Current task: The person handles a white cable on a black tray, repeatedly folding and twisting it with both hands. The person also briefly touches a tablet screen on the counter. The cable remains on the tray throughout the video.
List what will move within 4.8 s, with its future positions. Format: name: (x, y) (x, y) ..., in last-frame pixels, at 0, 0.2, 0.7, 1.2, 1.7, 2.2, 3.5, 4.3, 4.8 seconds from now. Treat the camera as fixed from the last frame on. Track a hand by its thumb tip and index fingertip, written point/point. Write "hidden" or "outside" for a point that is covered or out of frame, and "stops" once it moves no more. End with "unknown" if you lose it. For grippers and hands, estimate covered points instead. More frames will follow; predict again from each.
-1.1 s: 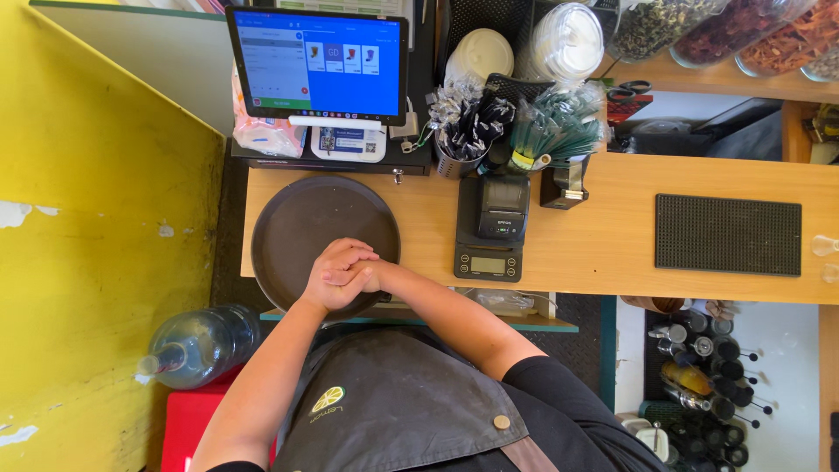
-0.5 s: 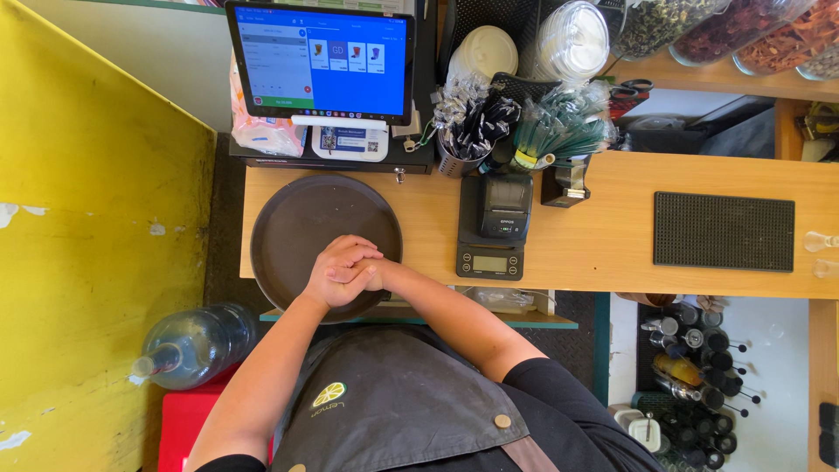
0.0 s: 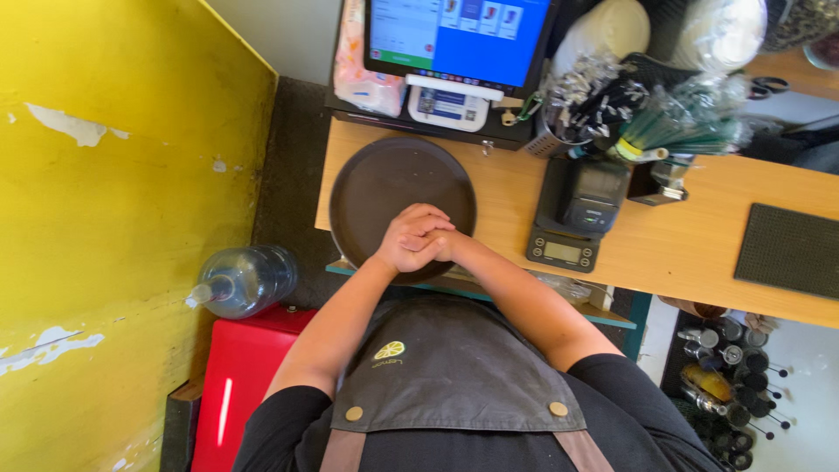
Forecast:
left hand: (443, 239)/(448, 226) (438, 240)/(443, 227) (432, 244)/(440, 231) (447, 236)/(457, 231) (437, 239)/(441, 226) (438, 236)/(446, 225) (444, 242)/(454, 235) (444, 242)/(455, 234) (443, 236)/(450, 205)
right hand: (400, 239)/(406, 240) (399, 242)/(408, 242) (401, 241)/(406, 244) (408, 218)/(405, 225) (396, 246)/(407, 254) (405, 231)/(410, 247) (410, 226)/(417, 246) (407, 225)/(417, 244) (426, 216)/(426, 235)

